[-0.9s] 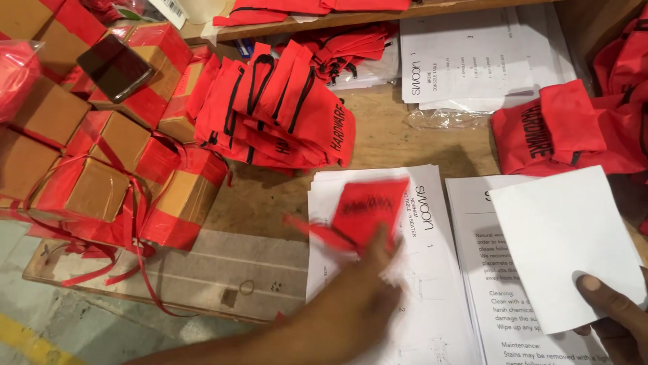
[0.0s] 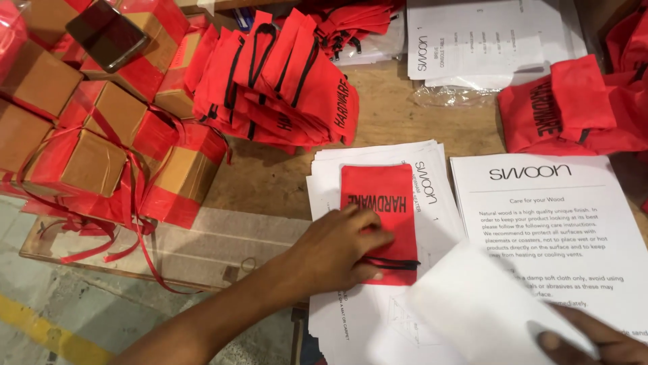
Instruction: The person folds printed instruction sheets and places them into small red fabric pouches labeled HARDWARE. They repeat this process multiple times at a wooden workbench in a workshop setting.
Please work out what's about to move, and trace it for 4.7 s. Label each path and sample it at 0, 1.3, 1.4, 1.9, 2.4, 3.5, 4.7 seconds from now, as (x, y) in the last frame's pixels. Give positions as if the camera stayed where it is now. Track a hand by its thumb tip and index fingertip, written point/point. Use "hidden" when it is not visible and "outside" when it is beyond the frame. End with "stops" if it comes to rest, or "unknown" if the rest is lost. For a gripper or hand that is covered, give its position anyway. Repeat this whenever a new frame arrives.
red HARDWARE fabric pouch: (379, 223) (396, 222) (396, 222) (401, 224) (405, 226) (416, 238) (417, 244)
folded white instruction sheet: (496, 309) (477, 303) (473, 305) (483, 290) (491, 288) (484, 312) (490, 303)
left hand: (382, 264)/(390, 232) (408, 268)/(420, 254) (406, 271)/(422, 254) (401, 266)/(419, 247) (411, 271)/(419, 252) (467, 271)/(476, 254) (467, 295)/(467, 257)
right hand: (540, 327)/(540, 290) (517, 296)/(507, 284) (518, 293)/(506, 281) (530, 278)/(523, 267) (534, 278)/(527, 267) (514, 293)/(503, 283) (524, 325)/(540, 293)

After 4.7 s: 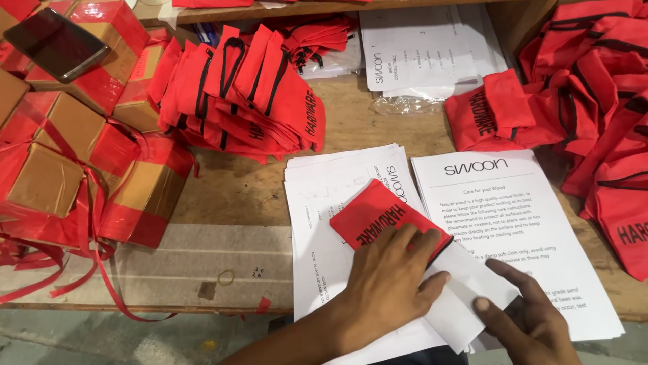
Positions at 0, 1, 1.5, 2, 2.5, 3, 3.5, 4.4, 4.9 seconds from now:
red HARDWARE fabric pouch: (391, 236) (397, 250) (383, 239) (378, 232) (372, 233) (378, 240) (368, 248) (362, 247) (375, 237)
folded white instruction sheet: (456, 287) (447, 278) (421, 271) (424, 251) (411, 253) (410, 267) (395, 280) hidden hidden
left hand: (437, 276)/(434, 242) (450, 280)/(457, 252) (377, 224)/(371, 186) (406, 290)/(403, 215) (390, 266)/(402, 215) (392, 260)/(403, 220) (382, 279)/(396, 272) (351, 315)/(346, 292) (353, 294)/(351, 276)
right hand: (485, 302)/(494, 273) (458, 281)/(451, 276) (435, 257)/(439, 265) (433, 263)/(425, 249) (411, 261)/(403, 267) (411, 305)/(411, 292) (459, 256)/(439, 231) (378, 305)/(375, 291) (412, 292)/(418, 225)

